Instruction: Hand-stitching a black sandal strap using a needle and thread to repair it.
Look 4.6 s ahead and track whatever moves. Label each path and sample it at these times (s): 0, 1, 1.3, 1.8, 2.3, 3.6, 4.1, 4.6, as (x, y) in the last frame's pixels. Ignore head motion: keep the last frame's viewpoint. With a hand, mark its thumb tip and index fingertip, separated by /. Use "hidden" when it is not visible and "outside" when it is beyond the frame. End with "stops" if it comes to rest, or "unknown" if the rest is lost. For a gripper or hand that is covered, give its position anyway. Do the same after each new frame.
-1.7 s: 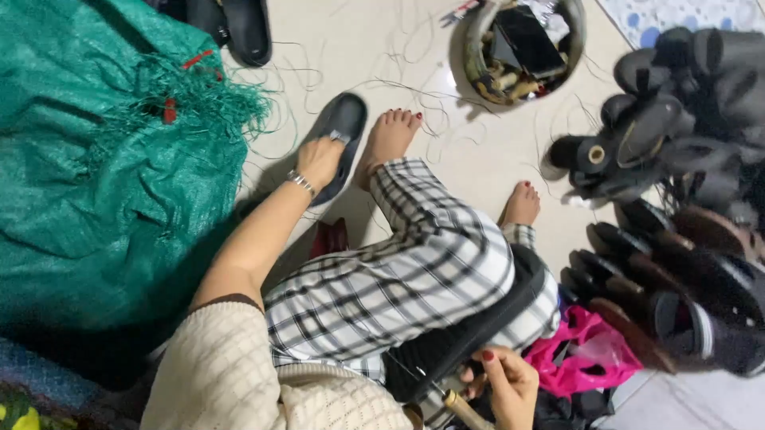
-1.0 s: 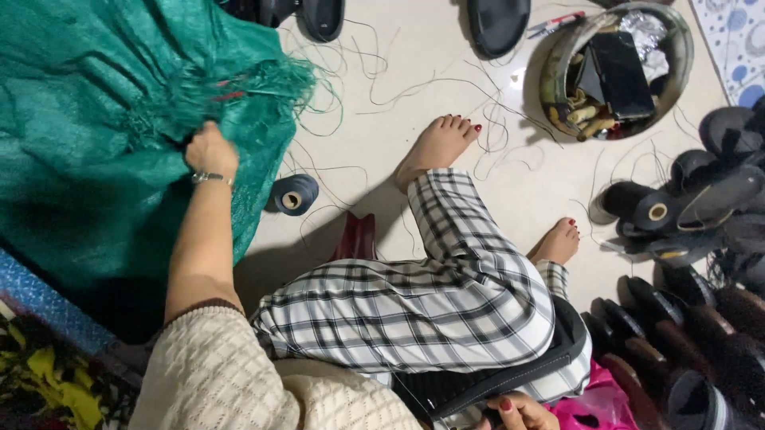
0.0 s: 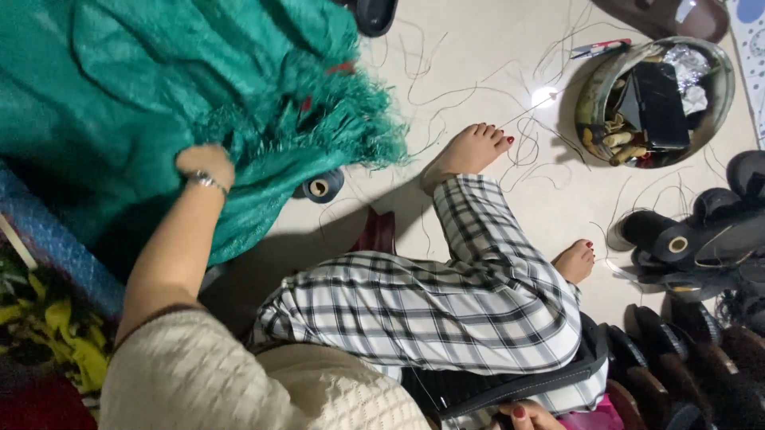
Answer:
green woven sack: (173, 102) (170, 107) (286, 205) stops
black flip-flop with white label: hidden hidden (219, 101) (521, 19) hidden hidden hidden hidden
black sandal with white stitching: (514, 383) (514, 383) (514, 383) (514, 383) (514, 383) (505, 369) (509, 363) (507, 379)
left hand: (226, 160)/(219, 166) (239, 196)/(236, 188) (233, 120)/(177, 108) (439, 18)/outside (424, 375)/(444, 360) (418, 415)/(404, 384) (420, 420)/(412, 377) outside/(409, 401)
right hand: (498, 142)/(484, 145) (455, 139)/(440, 146) (461, 210)/(446, 218) (513, 402)/(496, 401) outside outside outside outside

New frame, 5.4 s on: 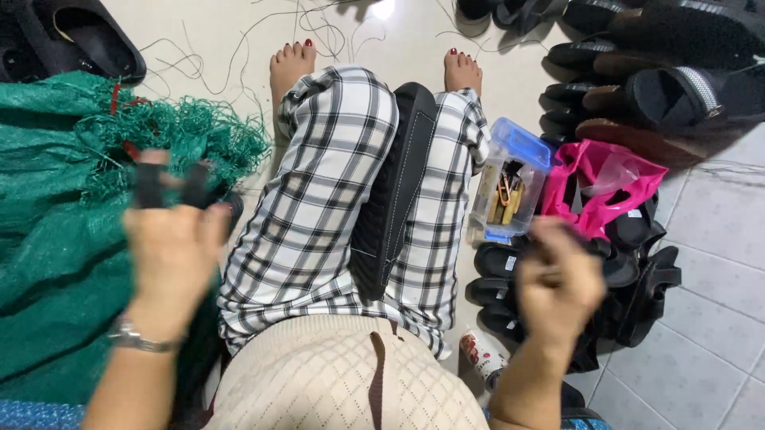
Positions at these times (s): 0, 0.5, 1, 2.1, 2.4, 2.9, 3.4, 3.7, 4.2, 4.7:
wooden-handled stitching awl: (544, 272) (458, 255) hidden hidden hidden hidden hidden hidden hidden hidden
left hand: (236, 220)/(210, 176) (373, 286)/(346, 291) (249, 254)/(256, 248) (379, 296)/(381, 200) (384, 294)/(375, 214) (383, 283)/(374, 215) (357, 296)/(364, 291) (370, 285)/(367, 261) (353, 254)/(354, 251) (355, 276)/(345, 274)
right hand: (541, 256)/(535, 225) (433, 260)/(427, 269) (479, 226)/(484, 196) (429, 270)/(400, 244) (434, 272)/(398, 244) (405, 262)/(392, 252) (417, 268)/(417, 264) (410, 269)/(404, 258) (407, 269)/(397, 252) (414, 275)/(406, 260)

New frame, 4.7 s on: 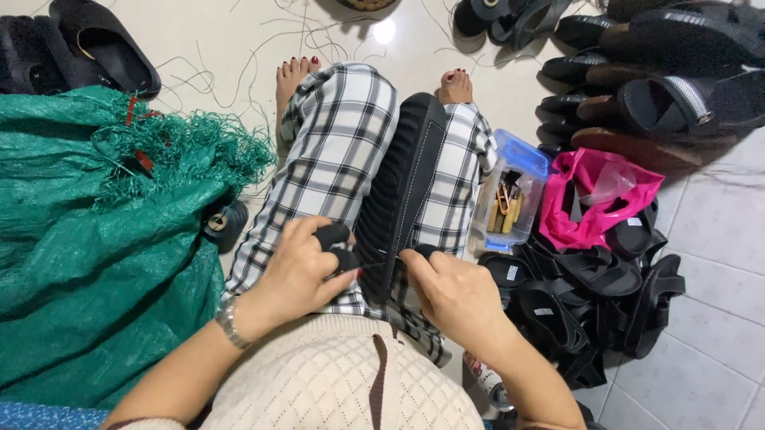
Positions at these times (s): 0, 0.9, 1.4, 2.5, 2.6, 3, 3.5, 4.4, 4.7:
black sandal with white stitching: (400, 197) (396, 189) (397, 194) (394, 194) (394, 194) (395, 201) (389, 213) stops
wooden-handled stitching awl: hidden hidden (503, 286) (530, 274) (438, 275) (486, 267) (447, 236) (460, 263) (543, 262)
left hand: (356, 273)/(346, 271) (374, 285)/(343, 273) (387, 289)/(370, 235) (258, 219)/(246, 202) (316, 254)/(298, 246) (372, 279)/(344, 284) (350, 303)/(314, 307) (291, 306)/(281, 287) outside
right hand: (413, 272)/(406, 257) (463, 313)/(430, 271) (471, 307)/(471, 296) (521, 260)/(513, 225) (435, 277)/(419, 236) (466, 271)/(455, 277) (414, 221)/(426, 211) (424, 262)/(432, 243) (522, 250)/(531, 242)

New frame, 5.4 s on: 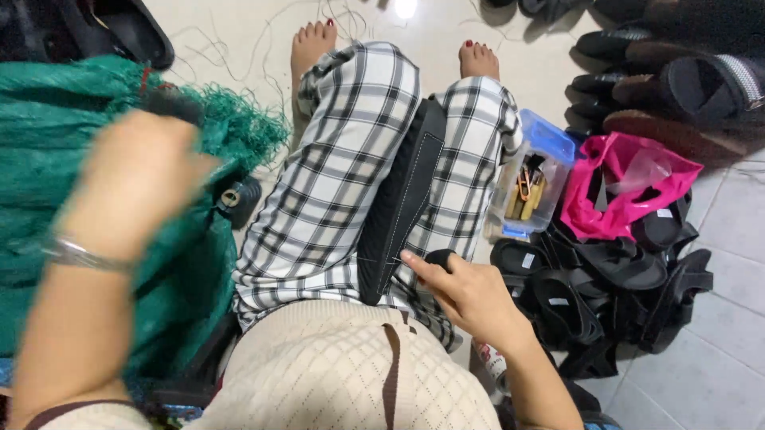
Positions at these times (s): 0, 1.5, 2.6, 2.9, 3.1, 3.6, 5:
wooden-handled stitching awl: hidden (407, 265) hidden hidden (449, 275) (446, 274) (457, 288)
left hand: (203, 171)/(171, 164) (366, 279)/(350, 255) (400, 300)/(362, 281) (386, 300)/(360, 291) (392, 314)/(356, 273) (395, 293)/(372, 253) (362, 314)/(363, 307)
right hand: (426, 286)/(407, 254) (412, 275)/(406, 262) (434, 297)/(399, 262) (437, 299)/(436, 254) (420, 276)/(417, 268) (423, 297)/(422, 296) (426, 284)/(423, 284)

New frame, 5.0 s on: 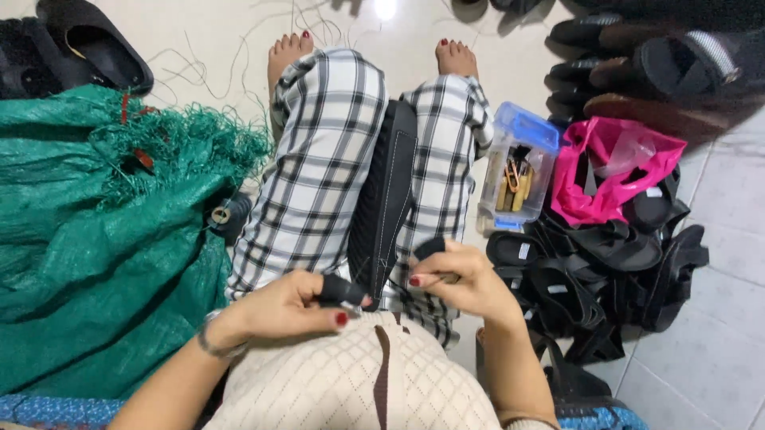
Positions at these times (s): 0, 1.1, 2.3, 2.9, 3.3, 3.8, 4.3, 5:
black sandal with white stitching: (382, 201) (375, 207) (375, 219) (381, 214) (382, 212) (386, 206) (382, 214) (388, 209)
wooden-handled stitching awl: (447, 277) (378, 237) hidden (417, 266) (412, 267) (404, 267) (397, 267) (415, 274)
left hand: (354, 311)/(354, 304) (367, 303)/(351, 278) (265, 231)/(228, 184) (357, 308)/(362, 202) (364, 306)/(367, 204) (363, 307)/(368, 203) (355, 288)/(334, 268) (377, 301)/(353, 281)
right hand: (416, 276)/(413, 275) (356, 233)/(406, 167) (485, 283)/(470, 242) (411, 285)/(383, 256) (428, 292)/(386, 254) (411, 282)/(386, 256) (406, 282)/(395, 268) (426, 295)/(394, 276)

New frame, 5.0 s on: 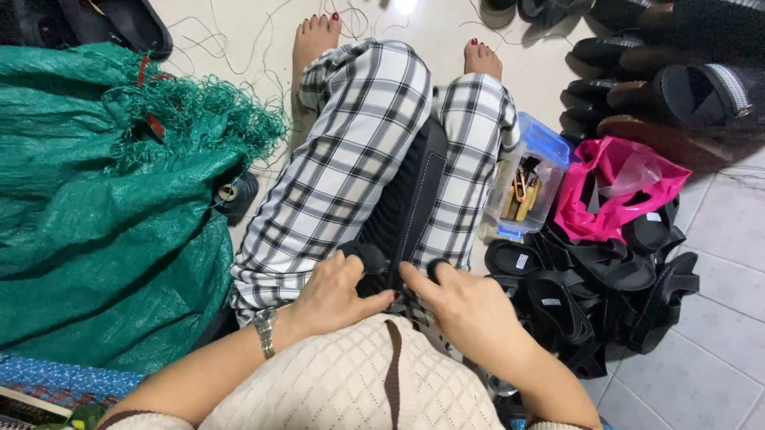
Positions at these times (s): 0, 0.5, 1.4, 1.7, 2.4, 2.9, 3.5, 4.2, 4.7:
wooden-handled stitching awl: (430, 274) (442, 280) (446, 278) (447, 277) (441, 267) (437, 261) (423, 260) (406, 259) hidden
left hand: (386, 296)/(363, 275) (388, 308)/(365, 243) (308, 238)/(286, 217) (367, 295)/(367, 267) (245, 250)/(233, 255) (370, 301)/(388, 195) (375, 300)/(390, 203) (364, 268)/(370, 253) (372, 287)/(373, 272)
right hand: (440, 295)/(411, 272) (413, 293)/(413, 290) (480, 278)/(474, 240) (413, 281)/(412, 288) (481, 238)/(487, 212) (433, 275)/(408, 249) (426, 278)/(402, 248) (413, 271)/(417, 265) (414, 267)/(405, 257)

